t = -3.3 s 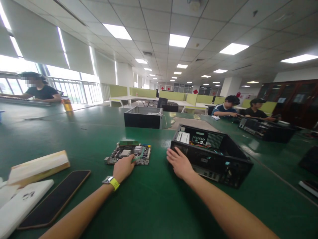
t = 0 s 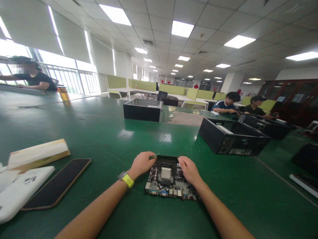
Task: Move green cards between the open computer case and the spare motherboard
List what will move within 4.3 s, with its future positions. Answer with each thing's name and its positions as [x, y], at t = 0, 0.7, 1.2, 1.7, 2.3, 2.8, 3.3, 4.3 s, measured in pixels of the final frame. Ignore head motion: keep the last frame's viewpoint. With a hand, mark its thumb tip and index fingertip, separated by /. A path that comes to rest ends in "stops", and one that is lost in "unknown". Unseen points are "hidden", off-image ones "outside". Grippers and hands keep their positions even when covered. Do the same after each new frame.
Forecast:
open black computer case with blue fan: [234, 137] [234, 137] [233, 136] [229, 139] [225, 143] [198, 175] [193, 178] [193, 178]
spare motherboard: [171, 180] [171, 180] [174, 178] [155, 157] [118, 137] stops
green RAM stick: [167, 159] [165, 169] [183, 200] hidden hidden [134, 128] hidden hidden
left hand: [156, 158]/[156, 159] [166, 171]/[167, 169] [181, 203]/[184, 194] [162, 170]/[165, 162] [126, 143]/[129, 138] [138, 129]/[137, 127] [180, 156]/[182, 158] [177, 162]/[179, 162]
right hand: [180, 160]/[176, 161] [183, 158]/[180, 160] [212, 133]/[218, 130] unknown

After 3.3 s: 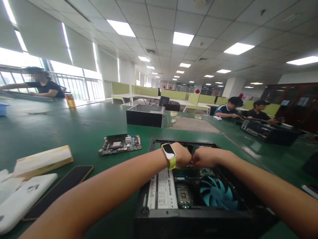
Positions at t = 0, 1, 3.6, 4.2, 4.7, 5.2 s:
open black computer case with blue fan: [199, 189] [199, 189] [203, 178] [229, 156] [232, 146] [232, 144]
spare motherboard: [120, 145] [120, 145] hidden [121, 144] [140, 149] [161, 161]
left hand: [183, 164]/[185, 166] [180, 171]/[182, 170] unknown
right hand: [195, 168]/[200, 169] [195, 169]/[197, 168] [147, 213]/[134, 201] [195, 183]/[188, 162] [225, 170]/[219, 155] [217, 159]/[213, 148]

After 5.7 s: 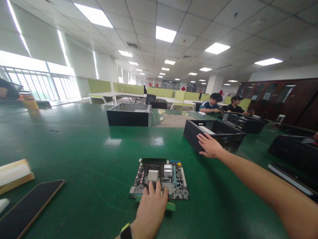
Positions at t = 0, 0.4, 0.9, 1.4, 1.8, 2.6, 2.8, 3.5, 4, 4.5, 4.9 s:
spare motherboard: [160, 180] [168, 185] [166, 186] stops
green RAM stick: [158, 204] [167, 211] [158, 166] [160, 165] [160, 165] [160, 165] [160, 166] [164, 180] hidden hidden hidden
green RAM stick: [154, 161] [154, 161] [154, 161] [154, 161] [154, 161] [154, 161] [154, 161] [154, 161] [160, 165] stops
left hand: [160, 198]/[166, 189] [173, 206]/[176, 195] [144, 170]/[148, 169] [147, 169]/[153, 164] [147, 168]/[151, 165] [147, 168]/[151, 165] [147, 168]/[151, 165] [159, 184]/[170, 177] [146, 167]/[150, 163] [145, 170]/[150, 169] [146, 171]/[151, 169]
right hand: [199, 152]/[198, 142] [168, 153]/[170, 149] [172, 167]/[169, 164] [172, 167]/[169, 164] [172, 167]/[171, 160] [173, 166]/[170, 161] [172, 167]/[171, 160] [172, 167]/[172, 159] [171, 172]/[171, 160] stops

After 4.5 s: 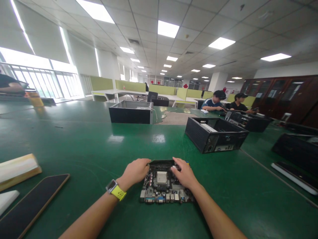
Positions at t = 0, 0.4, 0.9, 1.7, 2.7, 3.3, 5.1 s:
open black computer case with blue fan: [216, 135] [216, 135] [216, 135] [216, 135] [215, 133] [215, 134] [170, 177]
spare motherboard: [167, 183] [167, 183] [167, 183] [167, 183] [124, 149] [111, 146] [105, 147]
left hand: [147, 166]/[152, 165] [148, 167]/[152, 166] [146, 168]/[152, 167] [181, 209]/[186, 201] [128, 159]/[136, 153] [116, 153]/[122, 147] unknown
right hand: [173, 168]/[172, 158] [173, 169]/[172, 158] [173, 168]/[174, 157] [172, 167]/[174, 155] [204, 134]/[211, 129] [204, 135]/[209, 130] [179, 158]/[177, 154]

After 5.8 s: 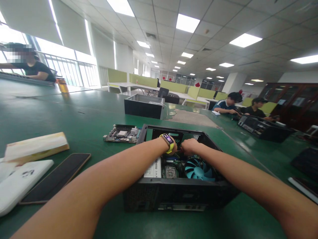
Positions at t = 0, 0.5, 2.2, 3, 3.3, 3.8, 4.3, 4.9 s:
open black computer case with blue fan: [181, 170] [181, 170] [181, 170] [181, 170] [180, 167] [206, 147] [225, 138] [228, 135]
spare motherboard: [122, 134] [122, 134] [122, 134] [122, 134] [122, 134] [125, 134] [134, 137] [169, 162]
left hand: [167, 154]/[168, 155] [168, 155]/[169, 156] [177, 126]/[183, 128] [134, 135]/[129, 138] [134, 137]/[129, 139] [133, 138]/[129, 139] [141, 143]/[137, 144] [170, 175]/[168, 173]
right hand: [186, 154]/[185, 151] [186, 154]/[185, 151] [182, 151]/[185, 147] [113, 238]/[115, 218] [122, 221]/[122, 207] [167, 159]/[166, 153] [211, 148]/[210, 144] [214, 149]/[213, 147]

